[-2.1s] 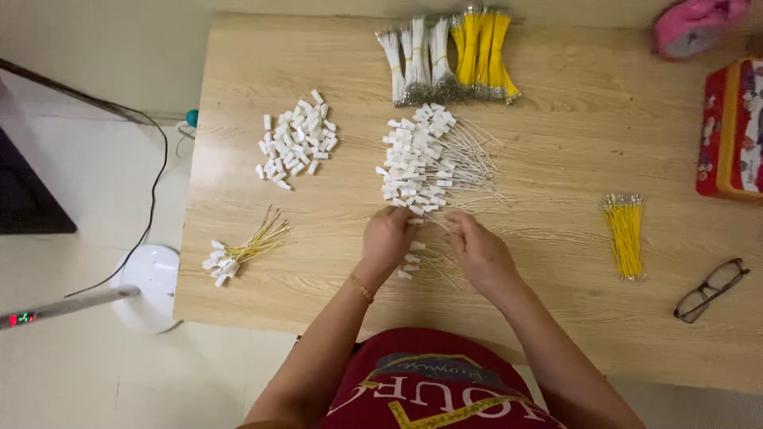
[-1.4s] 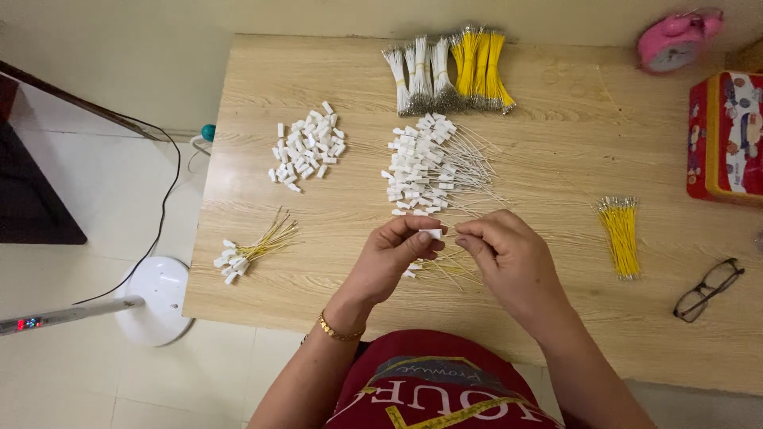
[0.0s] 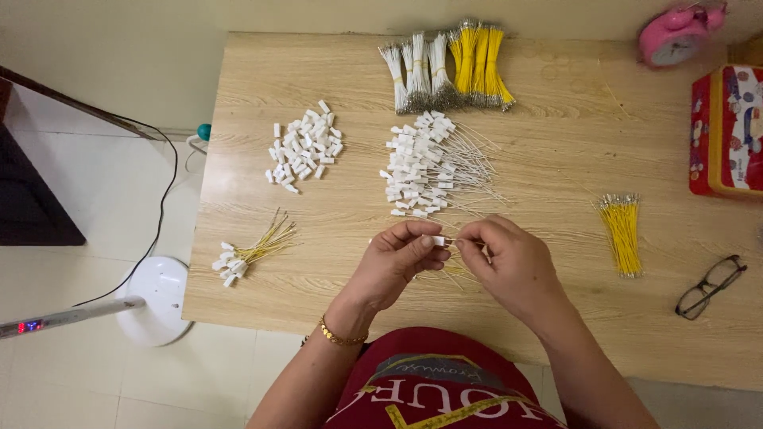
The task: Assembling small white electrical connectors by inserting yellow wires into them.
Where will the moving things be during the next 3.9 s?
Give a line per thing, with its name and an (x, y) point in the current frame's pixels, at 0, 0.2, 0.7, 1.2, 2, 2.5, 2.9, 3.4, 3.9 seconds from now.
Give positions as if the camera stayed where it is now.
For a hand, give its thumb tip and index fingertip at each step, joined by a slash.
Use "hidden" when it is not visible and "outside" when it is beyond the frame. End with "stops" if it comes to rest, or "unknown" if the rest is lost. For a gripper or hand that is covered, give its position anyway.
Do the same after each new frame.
white connector with white lead: hidden hidden hidden hidden (401, 221) (396, 220) (392, 220) (408, 226) (433, 235)
left hand: (428, 239)/(436, 229) (432, 239)/(438, 229) (427, 244)/(433, 236) (395, 222)/(391, 212) (400, 231)/(395, 218) (399, 227)/(397, 219) (387, 223)/(391, 211) (410, 233)/(406, 219) (427, 237)/(432, 223)
right hand: (463, 244)/(462, 245) (460, 243)/(458, 243) (447, 249)/(448, 249) (428, 257)/(430, 259) (587, 165)/(587, 169) (593, 239)/(600, 244) (524, 258)/(527, 250) (500, 244)/(501, 243) (466, 238)/(465, 236)

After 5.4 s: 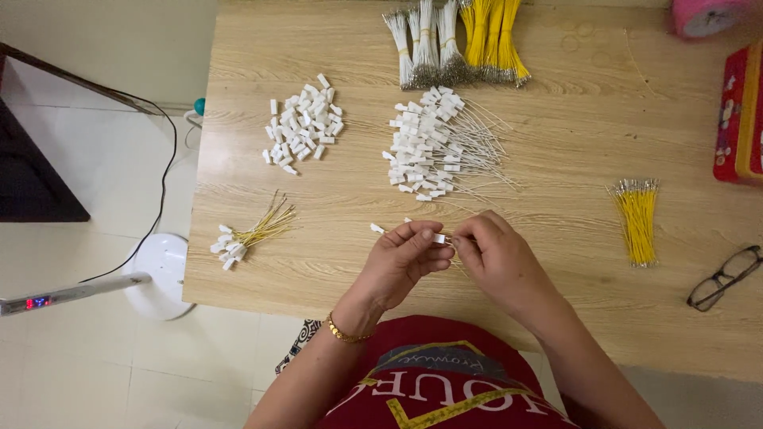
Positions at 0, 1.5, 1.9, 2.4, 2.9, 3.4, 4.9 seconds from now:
white connector with white lead: hidden (424, 208) (418, 207) (409, 204) (459, 220) (446, 222) (447, 229)
small bunch of yellow wires: hidden hidden (665, 206) (737, 188) (513, 217) (500, 236) (479, 230)
left hand: (427, 231)/(436, 226) (424, 214)/(425, 206) (420, 215)/(425, 204) (415, 213)/(418, 198) (461, 229)/(464, 215) (440, 229)/(445, 213) (439, 223)/(446, 220)
right hand: (458, 244)/(459, 238) (639, 212)/(650, 218) (653, 210)/(655, 217) (738, 196)/(726, 195) (489, 224)/(490, 226) (484, 238)/(482, 230) (468, 236)/(472, 231)

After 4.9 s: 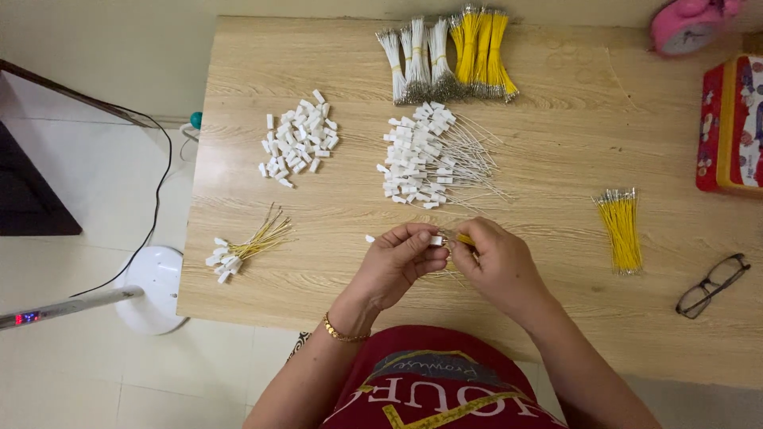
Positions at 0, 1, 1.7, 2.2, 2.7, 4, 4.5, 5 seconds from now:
white connector with white lead: (435, 240) (420, 248) hidden hidden hidden hidden hidden hidden
white connector with white lead: hidden hidden (410, 221) (443, 239) (444, 242) (441, 240) (438, 243) (422, 244)
small bunch of yellow wires: (465, 240) (535, 208) (491, 226) (480, 240) (481, 240) (473, 241) (465, 242) (488, 219)
left hand: (426, 233)/(433, 230) (408, 244)/(409, 241) (408, 226)/(408, 218) (443, 242)/(444, 238) (440, 235)/(444, 236) (430, 227)/(436, 226) (428, 231)/(432, 232) (415, 240)/(416, 237)
right hand: (454, 245)/(459, 240) (528, 209)/(523, 205) (468, 234)/(471, 230) (459, 248)/(462, 246) (457, 246)/(458, 243) (455, 250)/(459, 243) (450, 249)/(457, 247) (486, 222)/(481, 229)

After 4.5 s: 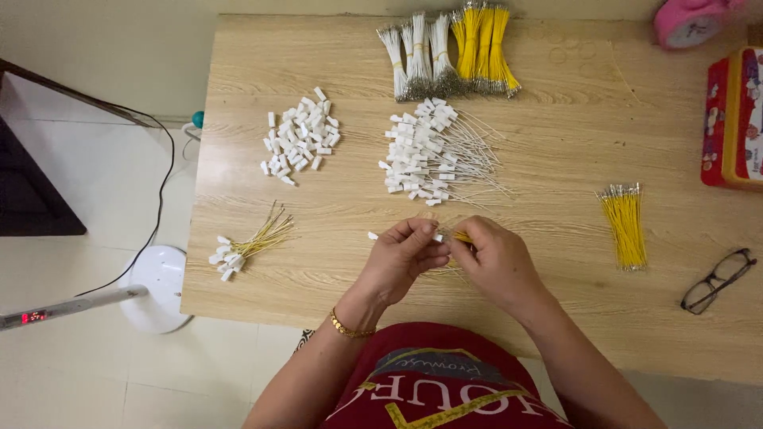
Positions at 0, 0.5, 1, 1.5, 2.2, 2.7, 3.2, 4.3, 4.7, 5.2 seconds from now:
white connector with white lead: (438, 238) (422, 240) hidden hidden hidden hidden hidden hidden hidden hidden
white connector with white lead: hidden hidden hidden (433, 208) (439, 225) (436, 225) (433, 225) (439, 231) (431, 239) (425, 241)
small bunch of yellow wires: (464, 237) (488, 214) (503, 211) (488, 216) (477, 226) (484, 230) (475, 228) (468, 228) (451, 233) (526, 203)
left hand: (427, 226)/(431, 227) (415, 236)/(416, 233) (434, 213)/(430, 205) (435, 215)/(430, 207) (440, 228)/(443, 227) (420, 219)/(432, 214) (415, 217)/(429, 217) (426, 223)/(433, 222) (422, 234)/(423, 232) (421, 221)/(418, 217)
right hand: (449, 244)/(456, 242) (486, 217)/(481, 225) (485, 218)/(486, 219) (475, 224)/(480, 227) (459, 234)/(460, 236) (461, 237)/(465, 238) (463, 235)/(460, 233) (457, 240)/(459, 238) (446, 242)/(448, 241) (517, 203)/(515, 210)

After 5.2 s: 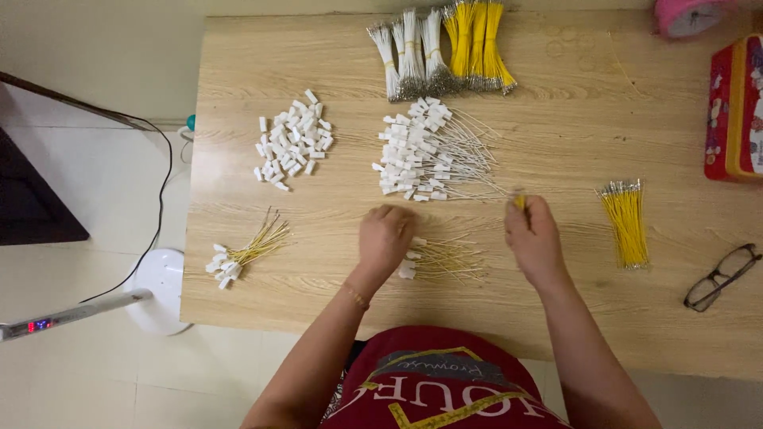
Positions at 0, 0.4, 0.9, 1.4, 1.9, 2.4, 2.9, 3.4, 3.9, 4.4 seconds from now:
white connector with white lead: hidden (423, 198) (418, 222) (427, 244) (427, 243) (406, 238) hidden hidden hidden hidden
white connector with white lead: hidden hidden hidden hidden hidden hidden hidden (429, 215) (422, 247) (418, 250)
small bunch of yellow wires: (520, 203) (495, 210) (470, 224) (455, 249) (450, 244) (475, 219) (492, 217) (486, 220) (457, 249) (457, 252)
left hand: (414, 222)/(411, 218) (425, 205)/(421, 195) (414, 223)/(414, 211) (417, 241)/(421, 234) (418, 238)/(422, 234) (400, 246)/(397, 240) (434, 210)/(435, 201) (434, 223)/(435, 211) (412, 251)/(413, 241) (411, 254)/(411, 236)
right hand: (510, 203)/(509, 210) (479, 212)/(478, 220) (454, 235)/(457, 231) (446, 257)/(442, 252) (441, 255)/(440, 250) (471, 230)/(463, 231) (482, 226)/(485, 221) (467, 229)/(467, 223) (445, 258)/(445, 251) (450, 261)/(449, 255)

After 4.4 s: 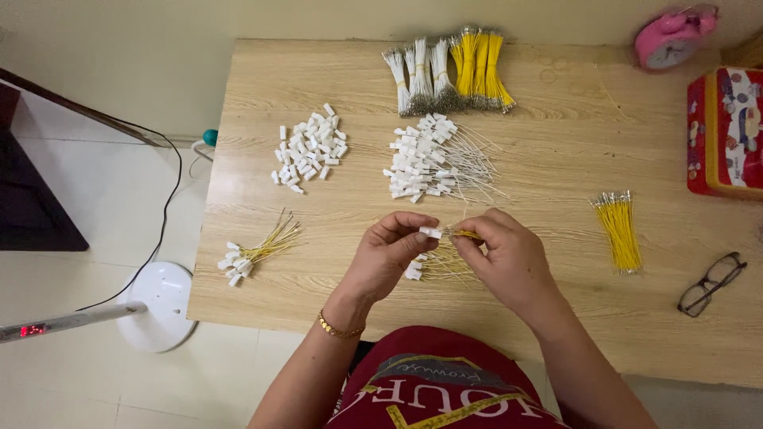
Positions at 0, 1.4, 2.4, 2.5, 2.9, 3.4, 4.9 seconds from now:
white connector with white lead: hidden hidden hidden (420, 194) (433, 204) (445, 231) (440, 229)
small bunch of yellow wires: (466, 234) (451, 224) (505, 214) (507, 214) (494, 217) (483, 230) (471, 224)
left hand: (423, 236)/(424, 220) (429, 230)/(429, 221) (419, 198)/(417, 186) (420, 198)/(417, 189) (440, 213)/(440, 198) (445, 233)/(446, 226) (426, 221)/(432, 220)
right hand: (460, 241)/(459, 237) (444, 233)/(449, 229) (492, 218)/(493, 221) (493, 216)/(494, 219) (473, 223)/(479, 221) (460, 238)/(460, 235) (459, 232)/(462, 235)

